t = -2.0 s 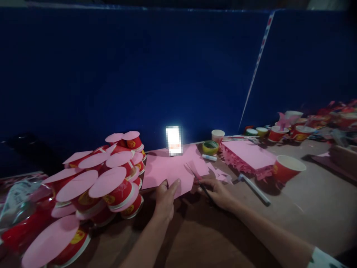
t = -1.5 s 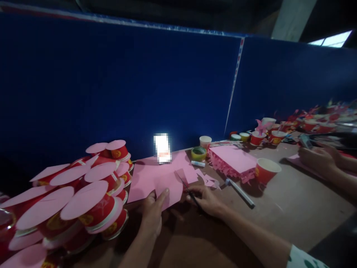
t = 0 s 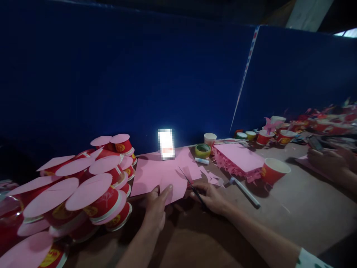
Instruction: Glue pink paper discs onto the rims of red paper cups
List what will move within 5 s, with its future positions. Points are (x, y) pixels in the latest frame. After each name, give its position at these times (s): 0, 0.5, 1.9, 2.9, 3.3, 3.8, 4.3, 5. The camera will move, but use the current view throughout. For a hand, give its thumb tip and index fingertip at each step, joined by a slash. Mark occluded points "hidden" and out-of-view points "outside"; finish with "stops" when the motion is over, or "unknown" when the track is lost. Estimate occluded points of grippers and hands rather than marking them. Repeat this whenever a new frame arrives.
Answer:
left hand: (174, 183)/(170, 179) (172, 183)/(169, 179) (174, 183)/(171, 181) (166, 182)/(164, 180) (176, 186)/(170, 180) (177, 186)/(168, 180) (176, 185)/(172, 181) (174, 186)/(165, 184)

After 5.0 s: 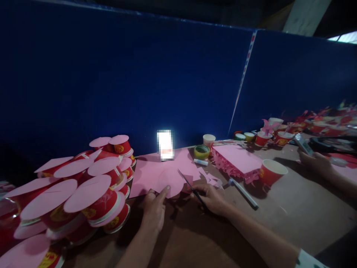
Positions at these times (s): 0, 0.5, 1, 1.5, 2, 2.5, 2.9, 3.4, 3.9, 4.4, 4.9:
black-handled scissors: (191, 186) (199, 179) (199, 180) (189, 187) stops
pink paper piece cut into a disc: (170, 183) (179, 189) (179, 187) (169, 180) (172, 181) stops
left hand: (173, 188)/(164, 186) (179, 189)/(174, 183) (187, 192)/(184, 186) (177, 188)/(173, 186) (180, 189)/(178, 188) (181, 189)/(179, 188) (180, 189)/(178, 188) (179, 189)/(177, 188) (178, 188)/(175, 191) (180, 189)/(179, 189) (178, 188)/(175, 189)
right hand: (190, 197)/(187, 194) (193, 187)/(191, 177) (190, 186)/(192, 173) (188, 197)/(184, 189) stops

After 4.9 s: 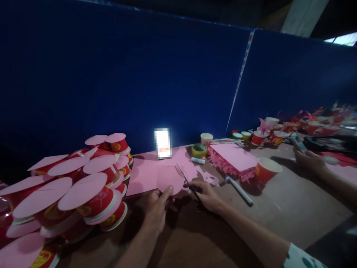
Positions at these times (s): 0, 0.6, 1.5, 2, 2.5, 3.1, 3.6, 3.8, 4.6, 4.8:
left hand: (174, 186)/(172, 187) (175, 186)/(174, 189) (173, 185)/(170, 185) (174, 186)/(172, 186) (174, 185)/(173, 183) (171, 184)/(169, 180) (170, 183)/(168, 181) (170, 184)/(167, 180) (171, 184)/(167, 180) (173, 185)/(170, 180)

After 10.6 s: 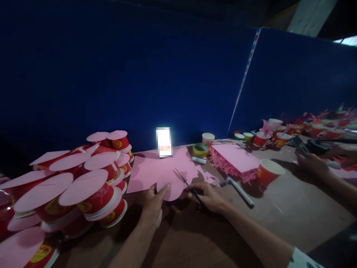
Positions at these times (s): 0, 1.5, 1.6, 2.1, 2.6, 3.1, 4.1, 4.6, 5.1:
right hand: (187, 199)/(183, 191) (187, 198)/(183, 193) (187, 199)/(184, 194) (187, 199)/(184, 195) (187, 198)/(183, 193) (188, 197)/(184, 194) (188, 198)/(186, 196) (188, 198)/(188, 198) (189, 197)/(184, 194)

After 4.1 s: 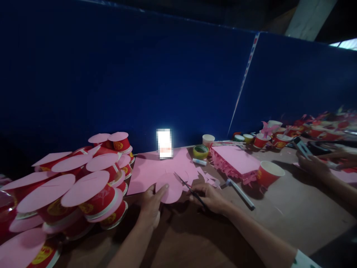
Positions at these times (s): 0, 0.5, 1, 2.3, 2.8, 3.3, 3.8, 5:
black-handled scissors: (188, 187) (189, 189) (189, 187) (198, 178) (189, 196) (185, 193) (186, 193) (210, 182)
pink paper piece cut into a disc: (169, 188) (167, 188) (171, 191) (169, 185) (160, 173) (171, 178) stops
left hand: (170, 184)/(166, 180) (168, 183)/(164, 180) (172, 184)/(170, 183) (168, 184)/(164, 180) (159, 180)/(154, 181) (170, 184)/(167, 183) stops
right hand: (188, 199)/(187, 198) (189, 199)/(189, 200) (189, 199)/(185, 196) (197, 184)/(201, 183) (186, 204)/(187, 198) (186, 206)/(185, 199) (184, 209)/(185, 201) (220, 188)/(212, 178)

